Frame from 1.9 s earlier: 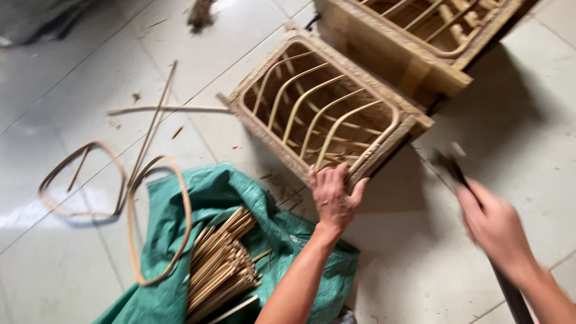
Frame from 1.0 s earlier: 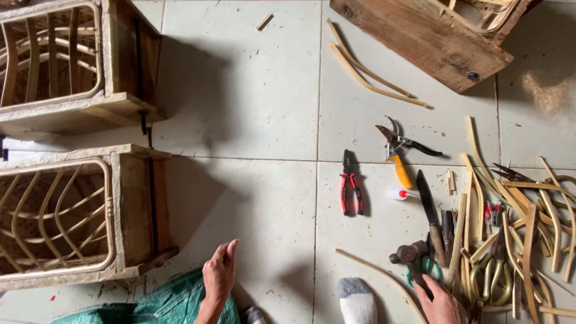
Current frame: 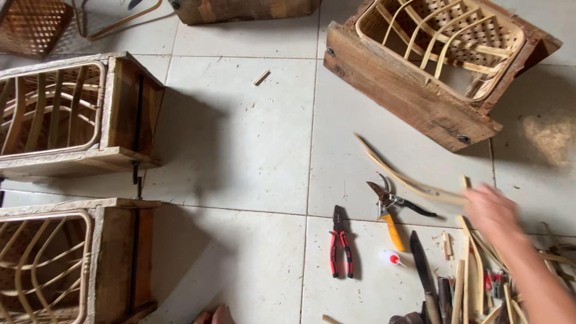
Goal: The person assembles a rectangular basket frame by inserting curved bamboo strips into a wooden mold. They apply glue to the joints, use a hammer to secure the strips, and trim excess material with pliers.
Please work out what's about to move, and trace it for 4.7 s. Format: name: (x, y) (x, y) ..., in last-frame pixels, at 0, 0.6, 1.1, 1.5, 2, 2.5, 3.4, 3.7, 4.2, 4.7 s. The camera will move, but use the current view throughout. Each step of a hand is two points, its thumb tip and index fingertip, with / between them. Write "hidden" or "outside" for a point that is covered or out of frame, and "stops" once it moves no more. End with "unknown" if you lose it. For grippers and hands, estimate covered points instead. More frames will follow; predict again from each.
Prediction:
dark-handled hammer: (408, 319) (408, 319) (408, 319) (408, 319) (408, 319) outside outside outside (352, 297) (359, 240)
reddish wooden mold with woven basket: (436, 59) (414, 51) (359, 64) (354, 129) (319, 169) (291, 211) (272, 205) (271, 208) (272, 208) (273, 203)
left hand: (235, 298)/(232, 298) (230, 291)/(228, 302) (218, 262)/(215, 262) (277, 225)/(273, 176) (299, 276)/(289, 258) (244, 308)/(243, 268) (221, 295)/(243, 280) (229, 295)/(238, 280) (229, 296)/(238, 281) (208, 255)/(208, 233)
right hand: (472, 208)/(462, 197) (385, 68)/(395, 50) (356, 89)/(362, 87) (321, 185)/(330, 177) (327, 234)/(350, 219) (339, 289)/(352, 267) outside outside (340, 316)/(343, 306) (336, 234)/(341, 248)

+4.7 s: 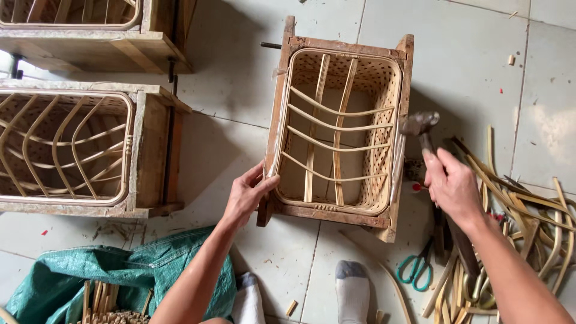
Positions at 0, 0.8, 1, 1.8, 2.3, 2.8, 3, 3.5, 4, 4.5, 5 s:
dark-handled hammer: (436, 171) (389, 61) (380, 60) (325, 157) (327, 143) (362, 259) (402, 251) (422, 252) (434, 240) (406, 268) (320, 246)
reddish wooden mold with woven basket: (340, 131) (342, 128) (341, 128) (371, 133) (363, 142) (360, 139) (357, 136) (338, 133) (338, 131) (347, 143) (340, 147)
left hand: (276, 179)/(269, 159) (278, 175)/(270, 156) (279, 175)/(272, 156) (257, 181)/(284, 180) (254, 190)/(275, 185) (251, 191)/(269, 182) (250, 193)/(266, 182) (299, 224)/(292, 193) (299, 220)/(288, 199) (305, 232)/(296, 212) (257, 202)/(252, 184)
right hand: (425, 159)/(427, 174) (373, 42)/(378, 64) (365, 45)/(370, 65) (315, 160)/(311, 147) (315, 139)/(320, 151) (360, 273)/(357, 245) (391, 259)/(390, 250) (417, 258)/(416, 242) (420, 235)/(419, 240) (404, 275)/(407, 258) (323, 262)/(315, 232)

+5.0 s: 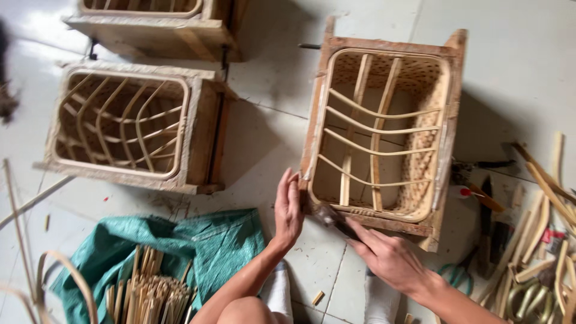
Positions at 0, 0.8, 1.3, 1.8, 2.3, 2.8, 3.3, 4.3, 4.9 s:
dark-handled hammer: (353, 234) (448, 271) (449, 244) stops
red-handled pliers: hidden (428, 195) (428, 195) (428, 195) (428, 195) (428, 195) (428, 195) (441, 198) (481, 204)
reddish wooden mold with woven basket: (381, 137) (367, 127) (386, 135) (378, 140) (381, 146) (397, 139) (365, 144) (375, 135) (357, 135)
left hand: (294, 186)/(289, 169) (327, 215)/(333, 192) (349, 180)/(357, 161) (378, 71)/(395, 42) (373, 64)/(388, 46) (357, 70)/(378, 44) (333, 69)/(352, 58) (331, 229)/(332, 208) (317, 223)/(319, 202)
right hand: (356, 249)/(350, 219) (440, 269)/(452, 260) (391, 77)/(405, 68) (384, 81)/(386, 79) (396, 65)/(387, 76) (359, 78)/(348, 79) (344, 86)/(340, 82) (434, 203)/(447, 201) (473, 215)/(460, 216)

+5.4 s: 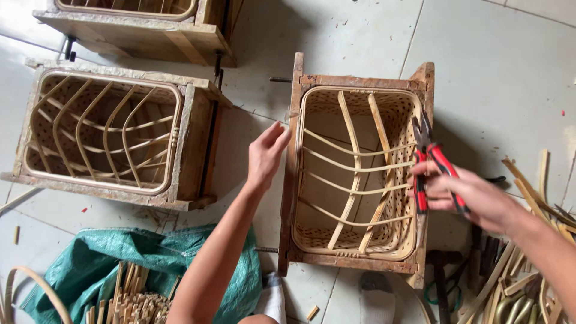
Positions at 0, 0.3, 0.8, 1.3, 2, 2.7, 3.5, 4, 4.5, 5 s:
red-handled pliers: (430, 160) (427, 125) (430, 119) (412, 115) (372, 114) (349, 106) (344, 102) (351, 93) (345, 161) (335, 172)
reddish wooden mold with woven basket: (358, 173) (355, 167) (357, 165) (356, 165) (354, 166) (352, 156) (351, 158) (350, 147) (350, 159) (362, 170)
left hand: (290, 135)/(281, 122) (298, 121)/(295, 111) (299, 120)/(295, 107) (300, 117)/(296, 106) (300, 119)/(294, 106) (300, 123)/(292, 106) (302, 124)/(289, 110) (300, 142)/(287, 124) (289, 218)/(278, 192) (293, 230)/(285, 206)
right hand: (425, 182)/(413, 173) (424, 135)/(410, 136) (432, 132)/(419, 136) (412, 126)/(401, 131) (372, 126)/(363, 128) (351, 124)/(346, 123) (350, 118)/(345, 120) (348, 102)/(339, 109) (362, 182)/(370, 179) (345, 197)/(346, 192)

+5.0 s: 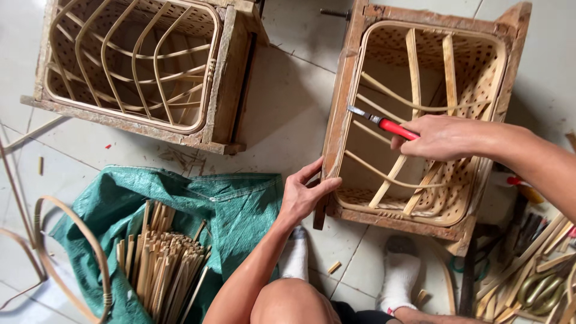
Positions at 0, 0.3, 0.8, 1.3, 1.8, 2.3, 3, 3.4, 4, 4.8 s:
dark-handled hammer: (469, 274) (469, 274) (469, 274) (469, 274) (466, 260) (463, 250) (533, 102) (486, 66) (381, 78) (477, 268)
red-handled pliers: (389, 125) (406, 206) (507, 270) (510, 239) (505, 176) stops
reddish wooden mold with woven basket: (421, 124) (430, 115) (392, 124) (394, 122) (391, 116) (391, 127) (396, 131) (401, 131) (411, 125) (393, 118)
left hand: (336, 182)/(324, 159) (327, 211)/(316, 185) (329, 228)/(356, 210) (334, 219)/(358, 203) (325, 220)/(358, 205) (342, 219)/(350, 194) (342, 220)/(347, 196) (344, 220)/(349, 198) (326, 191)/(311, 166) (322, 218)/(352, 202)
right hand: (400, 152)/(397, 148) (434, 237)/(434, 230) (469, 285)/(477, 281) (469, 254)/(477, 254) (443, 214)/(458, 198) (455, 248)/(462, 247) (508, 63)/(500, 75) (457, 36)/(455, 56) (366, 74)/(364, 84) (466, 266)/(477, 256)

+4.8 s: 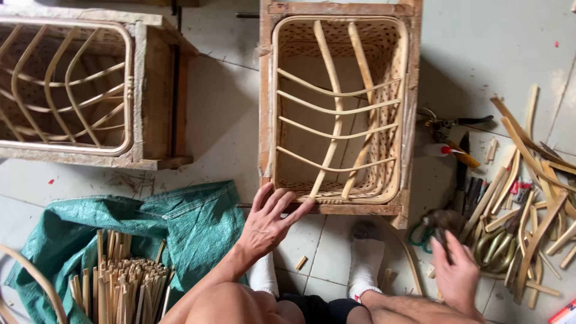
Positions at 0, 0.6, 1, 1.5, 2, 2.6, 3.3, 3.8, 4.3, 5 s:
dark-handled hammer: (445, 243) (444, 214) stops
red-handled pliers: (441, 151) (441, 151) (441, 151) (441, 151) (441, 151) (471, 143) (363, 145) (341, 118) (351, 119) (374, 145)
reddish wooden mold with woven basket: (339, 110) (338, 116) (363, 111) (357, 119) (334, 131) (332, 146) (321, 151) (319, 144) (317, 146) (311, 156)
left hand: (287, 217)/(311, 197) (299, 217)/(305, 198) (302, 181)/(309, 161) (298, 36)/(285, 11) (245, 117)/(221, 122) (242, 139)/(225, 151) (305, 71)/(291, 77) (304, 64)/(303, 74) (294, 64)/(290, 75) (222, 151)/(221, 136)
right hand: (435, 243)/(445, 232) (431, 201)/(442, 186) (413, 232)/(424, 208) (427, 231)/(426, 213) (464, 159)/(472, 141) (444, 157)/(456, 155) (375, 175)/(367, 163) (364, 158)/(359, 148) (369, 166)/(358, 155) (395, 180)/(386, 173)

